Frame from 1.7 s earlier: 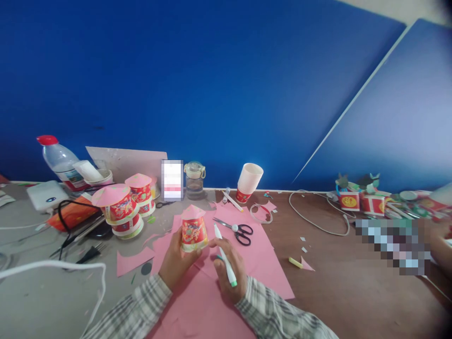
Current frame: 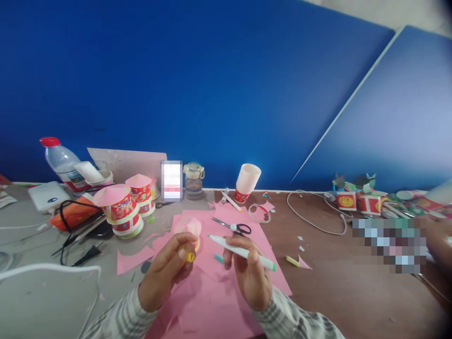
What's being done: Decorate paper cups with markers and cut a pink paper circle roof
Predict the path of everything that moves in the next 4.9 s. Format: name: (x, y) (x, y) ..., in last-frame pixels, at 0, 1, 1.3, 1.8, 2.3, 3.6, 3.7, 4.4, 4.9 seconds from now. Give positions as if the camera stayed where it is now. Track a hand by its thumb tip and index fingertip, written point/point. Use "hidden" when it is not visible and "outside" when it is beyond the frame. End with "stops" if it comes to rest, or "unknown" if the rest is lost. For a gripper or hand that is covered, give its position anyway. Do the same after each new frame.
white marker with green end: hidden (230, 267) (227, 256) (225, 232) (199, 207) (195, 214) (195, 214) hidden hidden
white marker with yellow end: (232, 202) (232, 202) (232, 202) (232, 202) (232, 202) (244, 227) (242, 226) (222, 269) (224, 270)
yellow marker cap: (190, 256) (193, 265) (199, 259) (212, 214) (196, 203) stops
left hand: (184, 250)/(192, 240) (198, 259)/(201, 263) (191, 258)/(201, 242) (210, 279)/(218, 279) (190, 280)/(189, 260) (188, 244)/(186, 224) (189, 244)/(187, 224) (197, 253)/(197, 232) (197, 253)/(198, 234)

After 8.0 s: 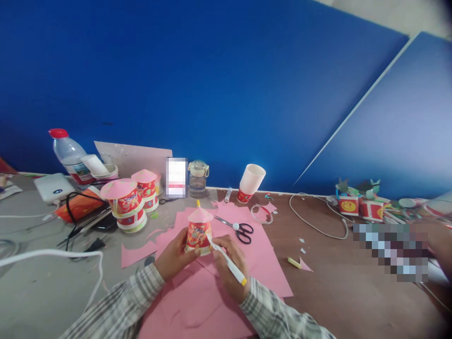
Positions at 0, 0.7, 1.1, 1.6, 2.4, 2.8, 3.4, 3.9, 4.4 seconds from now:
white marker with yellow end: (227, 260) (226, 263) (230, 265) (225, 267) (222, 271) (221, 272) (222, 271) (220, 271) (219, 270)
right hand: (216, 251)/(211, 243) (214, 253)/(210, 245) (218, 255)/(212, 246) (212, 258)/(208, 249) (209, 262)/(204, 251) (208, 263)/(203, 254) (209, 261)/(204, 251) (207, 261)/(201, 251) (206, 260)/(201, 249)

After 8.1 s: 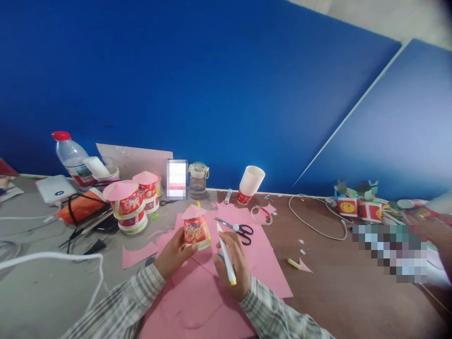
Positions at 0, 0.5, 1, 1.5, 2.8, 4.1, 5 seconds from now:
red paper cup with pink roof: (196, 227) (194, 229) (193, 229) (194, 230) (199, 236) stops
white marker with yellow end: (226, 255) (226, 237) (227, 234) (229, 237) (232, 259) (244, 252) (239, 242)
green marker cap: hidden hidden (222, 258) (222, 258) (217, 259) (209, 263) (213, 258)
left hand: (199, 245)/(197, 229) (198, 245)/(196, 226) (198, 244)/(195, 226) (200, 245)/(196, 226) (208, 268)/(211, 253) (210, 267)/(213, 260) (212, 272)/(205, 247)
right hand: (216, 255)/(218, 235) (220, 244)/(218, 223) (227, 241)/(219, 225) (232, 240)/(223, 228) (216, 267)/(222, 245) (236, 250)/(226, 250) (228, 246)/(218, 246)

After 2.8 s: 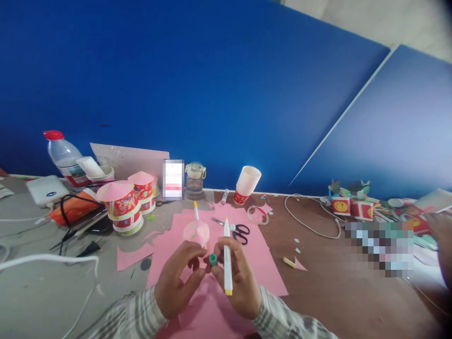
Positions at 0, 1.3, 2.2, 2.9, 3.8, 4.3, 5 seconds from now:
white marker with green end: (197, 214) (197, 214) (197, 214) (197, 214) (207, 204) (212, 255) (248, 228)
white marker with yellow end: (227, 258) (239, 251) (235, 242) (218, 206) (203, 203) stops
yellow marker cap: (195, 204) (195, 204) (195, 204) (195, 204) (196, 196) (188, 257) hidden
green marker cap: (213, 259) (205, 263) (209, 258) (218, 194) (204, 193) stops
left hand: (203, 268)/(207, 253) (206, 268)/(209, 260) (208, 273)/(201, 247) (197, 266)/(188, 228) (191, 255)/(187, 226) (189, 260)/(197, 250) (192, 267)/(190, 235)
right hand: (212, 267)/(218, 245) (232, 250)/(222, 250) (223, 246)/(214, 246) (216, 202)/(216, 196) (213, 208)/(210, 200) (222, 251)/(212, 249) (232, 237)/(235, 221)

